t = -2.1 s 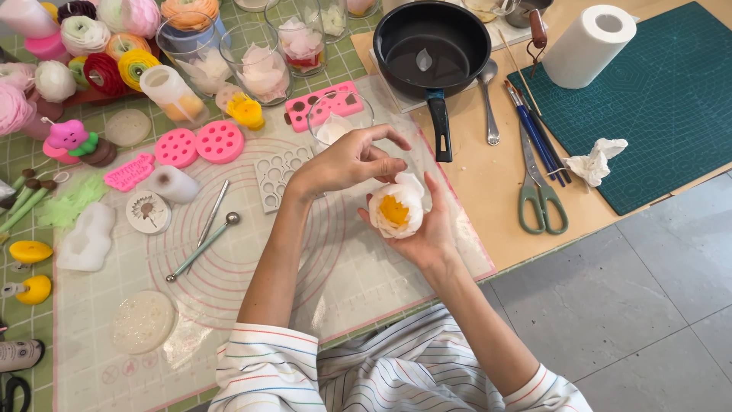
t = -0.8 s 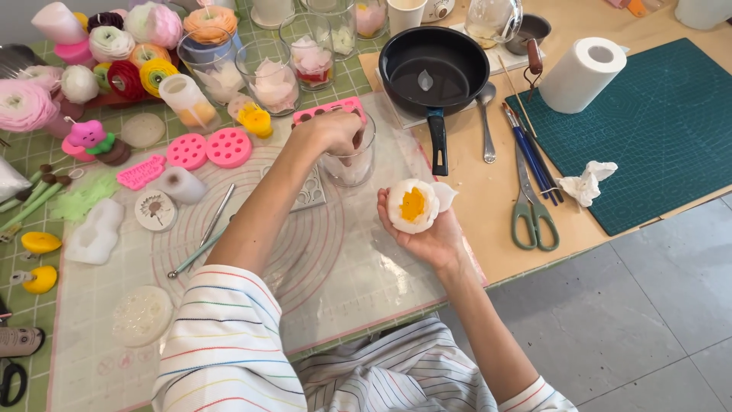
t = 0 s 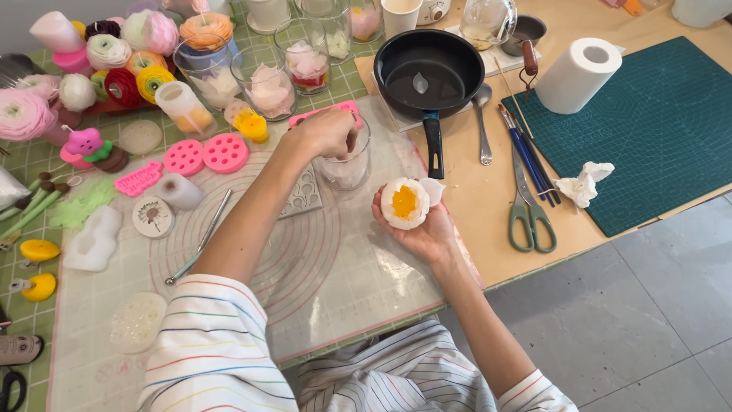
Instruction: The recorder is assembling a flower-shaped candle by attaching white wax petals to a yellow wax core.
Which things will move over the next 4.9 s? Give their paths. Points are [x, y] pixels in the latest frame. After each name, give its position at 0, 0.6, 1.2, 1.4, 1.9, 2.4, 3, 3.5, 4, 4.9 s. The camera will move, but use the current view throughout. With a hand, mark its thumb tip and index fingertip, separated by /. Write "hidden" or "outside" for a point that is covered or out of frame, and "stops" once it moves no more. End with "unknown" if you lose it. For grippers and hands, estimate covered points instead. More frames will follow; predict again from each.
white wax flower candle with yellow core: [405, 203] [403, 205] [404, 205] [404, 200] [402, 200] [404, 206] [404, 217] [409, 220] [408, 225] [402, 220]
white wax petal: hidden [352, 124] [420, 73] [421, 76] [422, 70] [419, 73] [407, 173] [405, 203] [404, 208] [405, 202]
left hand: [338, 160]/[344, 153] [340, 121]/[342, 118] [410, 53]/[414, 47] [410, 64]/[412, 55] [413, 57]/[417, 52] [409, 58]/[413, 53] [397, 175]/[393, 167] [394, 210]/[399, 196] [388, 224]/[395, 211] [392, 207]/[400, 194]
right hand: [421, 182]/[397, 180] [418, 182]/[392, 181] [421, 181]/[395, 180] [431, 173]/[394, 176] [421, 176]/[395, 173] [422, 183]/[395, 182] [431, 175]/[403, 181] [425, 180]/[404, 185] [413, 189]/[409, 191] [415, 179]/[393, 185]

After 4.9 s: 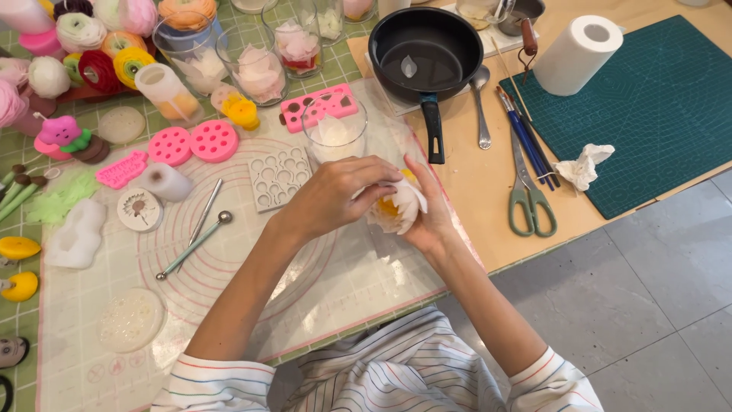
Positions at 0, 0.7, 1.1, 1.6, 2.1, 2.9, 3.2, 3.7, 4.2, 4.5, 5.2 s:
white wax flower candle with yellow core: [397, 205] [388, 193] [386, 192] [382, 194] [385, 195] [397, 181] [398, 186] [387, 202] [388, 212] stops
white wax petal: [400, 185] [392, 168] [388, 166] [384, 165] [383, 166] [393, 148] [395, 153] hidden hidden hidden hidden
left hand: [387, 192]/[395, 178] [385, 175]/[391, 154] [382, 161]/[386, 156] [376, 157]/[380, 158] [376, 158]/[381, 159] [370, 137]/[389, 139] [377, 144]/[391, 145] [389, 166]/[387, 160] [386, 179]/[389, 178] [385, 179]/[386, 179] [389, 179]/[392, 177]
right hand: [409, 162]/[386, 169] [400, 156]/[378, 160] [397, 167]/[370, 168] [396, 166]/[370, 170] [396, 169]/[373, 171] [405, 156]/[374, 161] [413, 163]/[377, 166] [401, 169]/[373, 172] [409, 177]/[376, 181] stops

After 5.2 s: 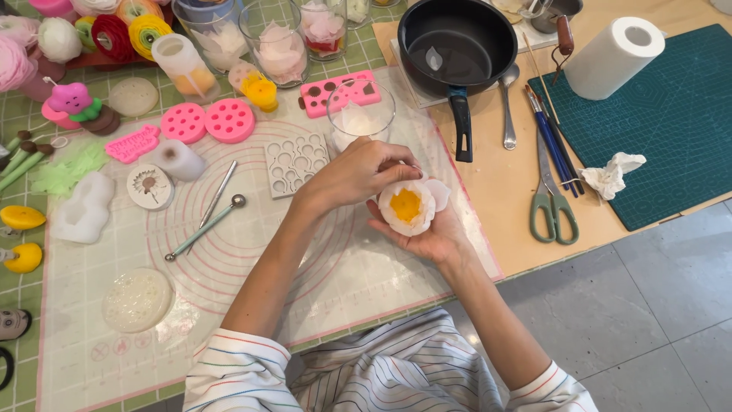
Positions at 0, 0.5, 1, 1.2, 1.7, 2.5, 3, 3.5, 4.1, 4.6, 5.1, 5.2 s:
white wax flower candle with yellow core: [406, 206] [442, 179] [439, 176] [425, 180] [408, 204] [400, 206] [397, 206] [398, 202] [404, 195] [403, 193] [399, 192] [398, 197]
left hand: [415, 175]/[417, 173] [431, 230]/[436, 135] [432, 226]/[445, 138] [413, 217]/[440, 141] [427, 187]/[436, 167] [418, 172]/[419, 170] [417, 170]/[416, 170] [414, 167]/[412, 169] [407, 155]/[404, 161] [404, 157]/[402, 159] [405, 149]/[405, 136] [404, 148]/[406, 137]
right hand: [430, 177]/[394, 178] [459, 162]/[432, 152] [464, 162]/[434, 149] [462, 167]/[425, 155] [431, 175]/[404, 170] [420, 184]/[389, 177] [429, 184]/[387, 177] [421, 183]/[389, 178] [415, 177]/[381, 184] [411, 177]/[380, 183] [415, 176]/[384, 177] [418, 175]/[386, 173]

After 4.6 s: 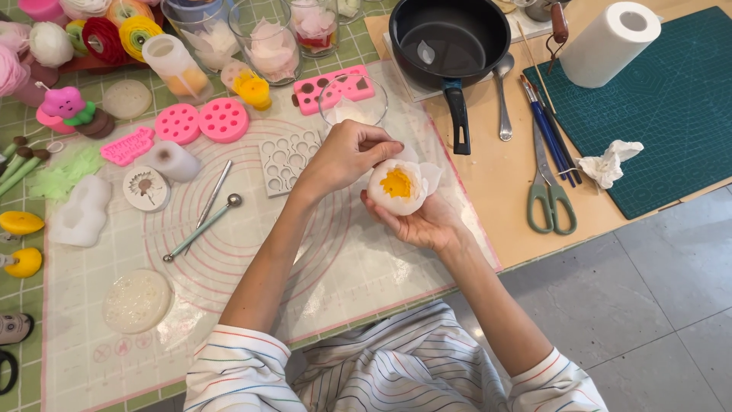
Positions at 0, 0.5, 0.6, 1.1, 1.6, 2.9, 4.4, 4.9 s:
white wax petal: hidden hidden hidden hidden hidden [430, 18] [413, 102] [413, 170]
left hand: [397, 150]/[396, 151] [398, 141]/[399, 128] [397, 140]/[400, 128] [346, 106]/[356, 102] [351, 111]/[358, 109] [417, 3]/outside [408, 94]/[408, 87] [399, 176]/[404, 163]
right hand: [406, 170]/[375, 177] [410, 169]/[379, 170] [413, 168]/[381, 166] [416, 165]/[381, 164] [419, 165]/[386, 163] [423, 167]/[390, 159] [423, 157]/[396, 154] [430, 150]/[399, 155]

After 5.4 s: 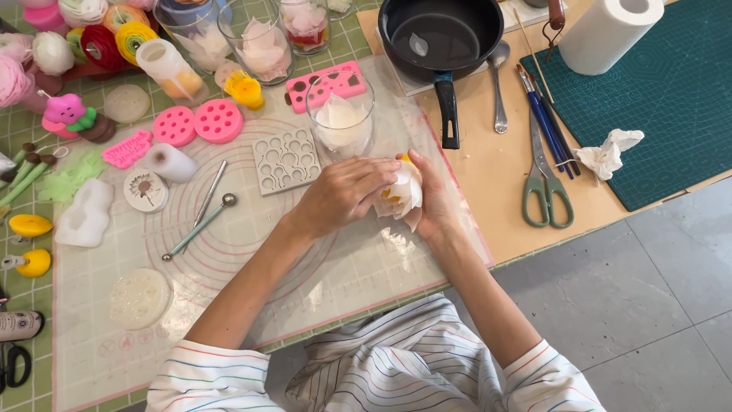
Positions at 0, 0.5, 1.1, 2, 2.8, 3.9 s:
white wax flower candle with yellow core: [399, 191] [399, 197] [403, 184] [412, 166] [420, 152] [423, 151]
white wax petal: [403, 174] [403, 180] [414, 157] [419, 130] [420, 114] [414, 109]
left hand: [387, 189]/[391, 178] [385, 192]/[393, 178] [418, 150]/[419, 138] [402, 100]/[418, 102] [398, 183]/[415, 93] [404, 194]/[416, 131]
right hand: [415, 153]/[398, 157] [408, 160]/[400, 161] [426, 140]/[398, 137] [427, 143]/[398, 144] [439, 138]/[400, 134] [432, 137]/[397, 141]

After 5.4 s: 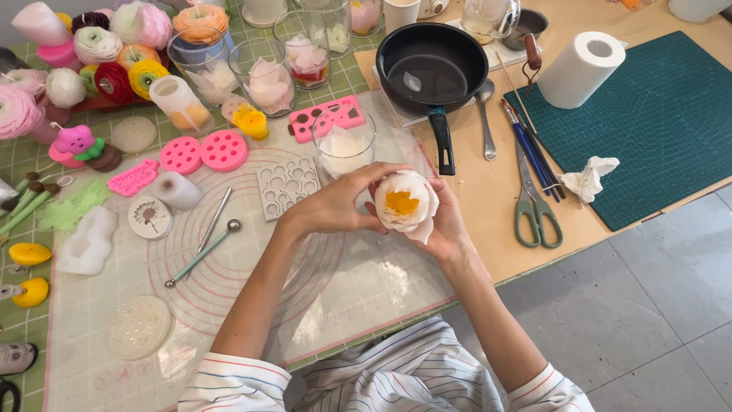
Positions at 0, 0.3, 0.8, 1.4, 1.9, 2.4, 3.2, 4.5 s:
white wax flower candle with yellow core: [404, 203] [398, 204] [400, 205] [399, 207] [410, 204] [418, 196] [405, 196] [407, 203]
white wax petal: hidden hidden hidden hidden hidden hidden [344, 119] [438, 91]
left hand: [383, 239]/[410, 168] [394, 237]/[412, 165] [395, 239]/[410, 160] [398, 240]/[411, 162] [346, 132]/[355, 131] [337, 130]/[340, 132] [333, 104]/[336, 96] [432, 77]/[435, 73]
right hand: [427, 176]/[389, 171] [418, 179]/[388, 177] [421, 181]/[393, 175] [421, 182]/[392, 178] [428, 179]/[400, 177] [426, 180]/[396, 177] [422, 167]/[390, 171] [426, 174]/[406, 171]

